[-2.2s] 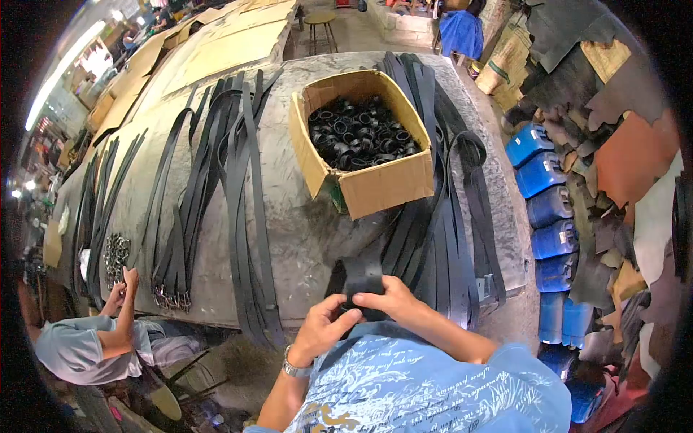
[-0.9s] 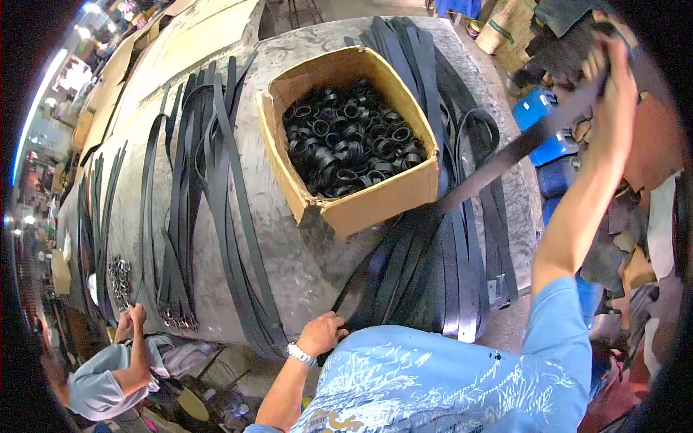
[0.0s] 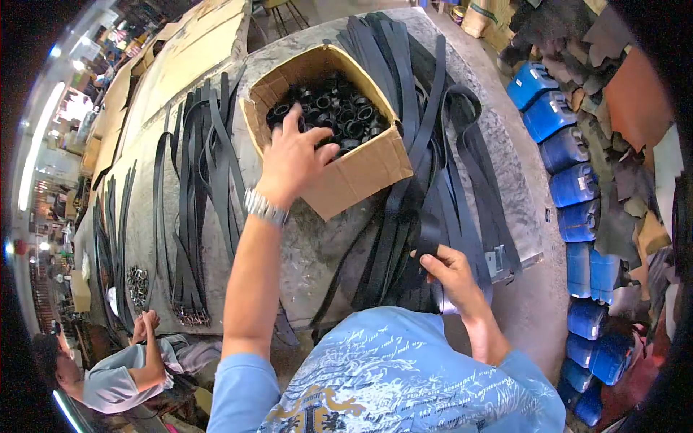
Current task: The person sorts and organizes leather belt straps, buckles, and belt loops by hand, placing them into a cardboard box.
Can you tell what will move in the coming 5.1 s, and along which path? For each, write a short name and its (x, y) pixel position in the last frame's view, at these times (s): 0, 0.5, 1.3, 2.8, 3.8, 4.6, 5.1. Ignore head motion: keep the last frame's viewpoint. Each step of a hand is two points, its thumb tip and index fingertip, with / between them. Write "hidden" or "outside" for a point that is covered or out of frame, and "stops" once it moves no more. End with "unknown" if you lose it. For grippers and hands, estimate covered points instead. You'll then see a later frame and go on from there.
black leather belt strap: (427, 227) (436, 229) (375, 244) (352, 288) (365, 292) (233, 251) (236, 246)
small black belt loop: hidden (321, 166) (332, 306) (329, 337) (295, 399) (248, 317) (248, 314)
left hand: (330, 147)/(324, 130) (325, 182)/(319, 165) (349, 304)/(339, 287) (334, 336)/(333, 311) (296, 402)/(297, 394) (256, 318)/(246, 306) (285, 331)/(277, 326)
right hand: (423, 259)/(413, 256) (429, 256)/(416, 248) (364, 265)/(363, 268) (340, 308)/(342, 322) (467, 86)/(465, 69) (327, 195)/(328, 145) (456, 239)/(473, 219)

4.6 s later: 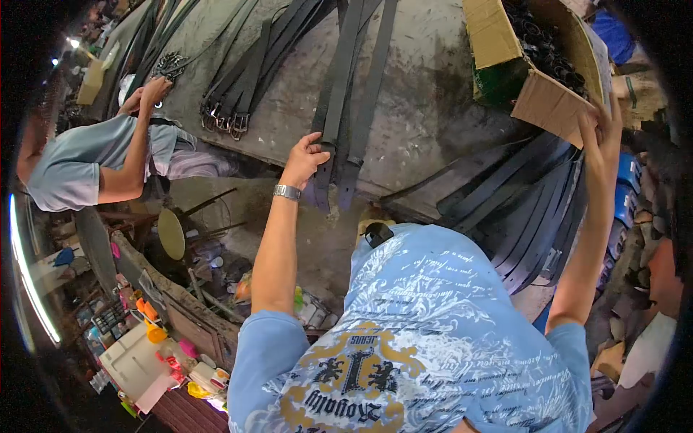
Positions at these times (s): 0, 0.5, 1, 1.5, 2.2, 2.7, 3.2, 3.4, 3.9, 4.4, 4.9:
black leather belt strap: hidden hidden hidden hidden (560, 224) (609, 207) (598, 154) (597, 149) (621, 156) (598, 161) (601, 176)
small black belt loop: hidden hidden hidden hidden hidden hidden hidden hidden hidden (551, 123) (583, 45)
left hand: (328, 154)/(317, 135) (362, 187)/(355, 176) (510, 223)/(513, 210) (533, 246)/(534, 230) (549, 246)/(545, 232) (559, 272)/(566, 256) (544, 205)/(547, 192) (586, 182)/(583, 169) (552, 61)/(539, 52) (548, 128)/(543, 128) (586, 56)/(581, 42)
right hand: (585, 112)/(605, 89) (544, 218)/(560, 215) (550, 226)/(557, 226) (556, 227)/(553, 227) (554, 246)/(553, 243) (600, 233)/(581, 212) (552, 224)/(550, 171) (557, 200)/(553, 167) (612, 162)/(605, 149) (587, 166)/(580, 153) (588, 183)/(580, 169)

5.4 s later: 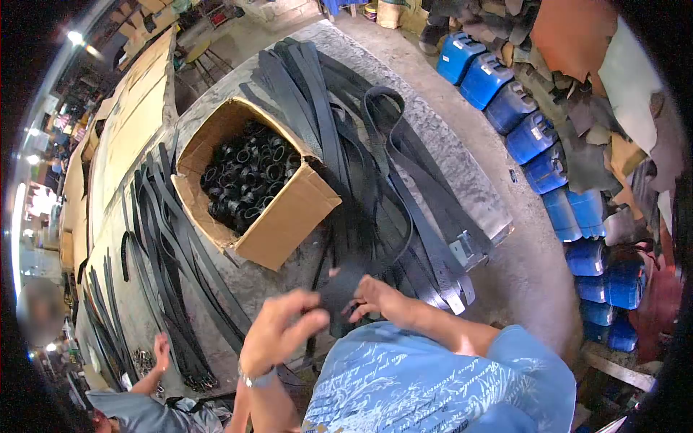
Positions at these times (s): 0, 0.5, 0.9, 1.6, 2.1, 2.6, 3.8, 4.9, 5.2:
black leather belt strap: (374, 263) (384, 225) (365, 254) (326, 246) (354, 213) (363, 204) hidden hidden hidden
textured black leather belt strap: hidden hidden hidden hidden hidden (441, 187) (409, 247) (240, 231) (253, 214)
left hand: (328, 314)/(318, 306) (308, 402)/(301, 403) outside (313, 411)/(305, 413) (372, 283)/(363, 275) (376, 286)/(364, 275) (382, 356)/(380, 361) (268, 322)/(276, 314) (275, 304)/(276, 297)
right hand: (351, 297)/(335, 280) (387, 210)/(379, 207) (379, 230)/(378, 217) (364, 61)/(352, 50) (431, 228)/(437, 209) (469, 229)/(474, 216) (439, 162)/(430, 159) (296, 267)/(293, 255) (299, 322)/(298, 315)

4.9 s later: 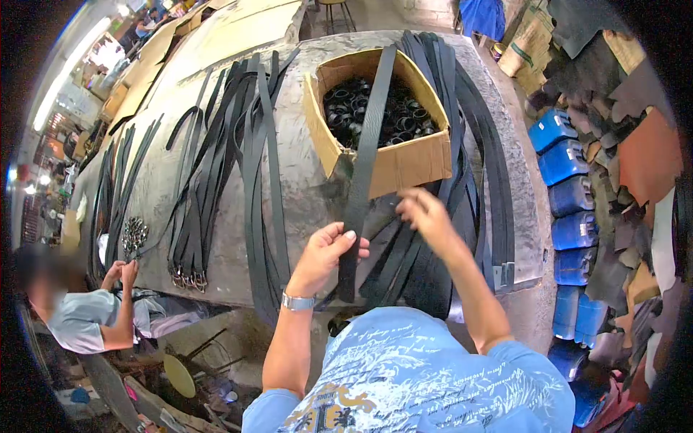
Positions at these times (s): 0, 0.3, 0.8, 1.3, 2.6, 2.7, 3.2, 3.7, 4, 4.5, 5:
textured black leather belt strap: (368, 146) (382, 142) (412, 155) (397, 145) (417, 174) (416, 174) (390, 172) (385, 171) (376, 213) (380, 235) (260, 195)
small black belt loop: hidden hidden hidden hidden (346, 258) (351, 264) (365, 260) (369, 261) (331, 301) (304, 397) (282, 329)
left hand: (355, 233)/(362, 232) (372, 221)/(371, 217) (357, 126)/(352, 125) (357, 118)/(359, 113) (347, 270)/(342, 253) (351, 274)/(347, 259) (365, 275)/(360, 260) (368, 277)/(365, 258) (328, 307)/(330, 297) (303, 400)/(302, 395) (279, 337)/(279, 329)
right hand: (406, 201)/(401, 192) (374, 252)/(370, 247) (404, 219)/(395, 213) (400, 235)/(390, 231) (388, 208)/(379, 198) (384, 212)/(376, 203) (366, 240)/(361, 234) (367, 249)/(360, 243) (366, 198)/(361, 197) (409, 66)/(398, 53) (222, 23)/(230, 19)

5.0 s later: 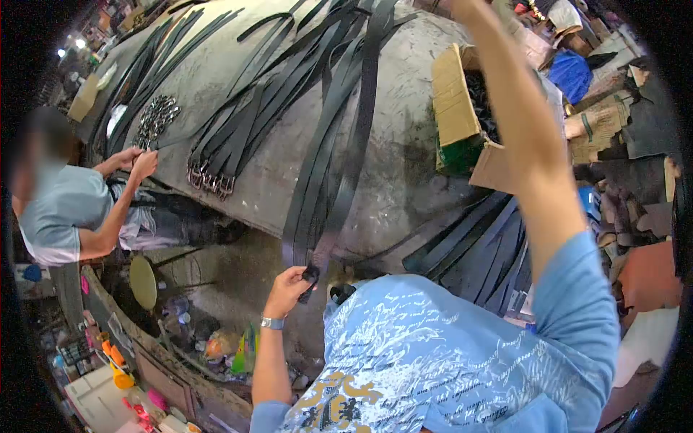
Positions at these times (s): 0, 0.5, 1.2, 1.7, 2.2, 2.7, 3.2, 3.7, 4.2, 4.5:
textured black leather belt strap: (361, 124) (358, 119) (348, 142) stops
small black belt loop: (311, 274) (317, 260) (320, 219) (317, 233) hidden hidden hidden hidden hidden hidden
bunch of black leather straps: (545, 209) (545, 209) (545, 209) (545, 209) (545, 209) (545, 209) (545, 209) (536, 232) (526, 234) (511, 240)
left hand: (310, 282)/(312, 272) (319, 266)/(315, 257) (323, 225)/(315, 214) (307, 272)/(301, 272) (421, 271)/(414, 265) (489, 286)/(487, 276) (497, 296)/(507, 285) (515, 296)/(521, 289) (535, 272)/(526, 272) (513, 261)/(514, 267)
right hand: outside (428, 229)/(434, 206) (440, 247)/(444, 228) (476, 253)/(482, 234) (511, 258)/(532, 251) (514, 267)/(523, 265) (527, 280)/(537, 275) (526, 280)/(535, 275) (523, 289)/(541, 274) (510, 299)/(517, 286)

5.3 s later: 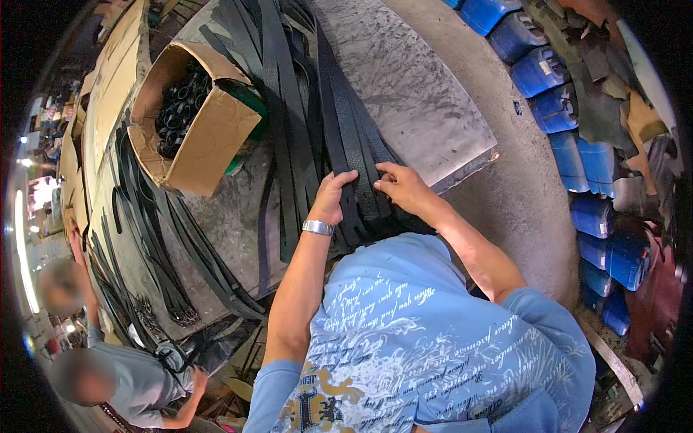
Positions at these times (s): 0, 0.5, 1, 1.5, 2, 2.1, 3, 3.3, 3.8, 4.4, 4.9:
bunch of black leather straps: (350, 130) (347, 123) (325, 109) stops
textured black leather belt strap: hidden hidden (319, 138) (289, 122) (281, 101) (279, 103) (304, 113) (309, 125) (315, 129) (325, 124) (315, 126)
small black belt loop: hidden hidden hidden hidden hidden hidden (190, 156) (302, 169) (309, 171) (302, 195) (303, 216)
left hand: (354, 171)/(358, 168) (355, 169)/(358, 167) (350, 219)/(321, 193) (329, 232)/(321, 238) (273, 207)/(270, 200) (183, 150)/(182, 144) (190, 167)/(183, 150) (307, 176)/(297, 165) (312, 177)/(303, 167) (306, 202)/(300, 191) (301, 221)/(300, 208)
right hand: (376, 184)/(376, 169) (373, 178)/(377, 165) (343, 192)/(354, 194) (301, 182)/(303, 174) (310, 172)/(311, 172) (308, 166)/(310, 167) (316, 170)/(320, 168) (321, 177)/(326, 177) (325, 175)/(331, 175) (320, 141)/(323, 141) (314, 141)/(319, 139)

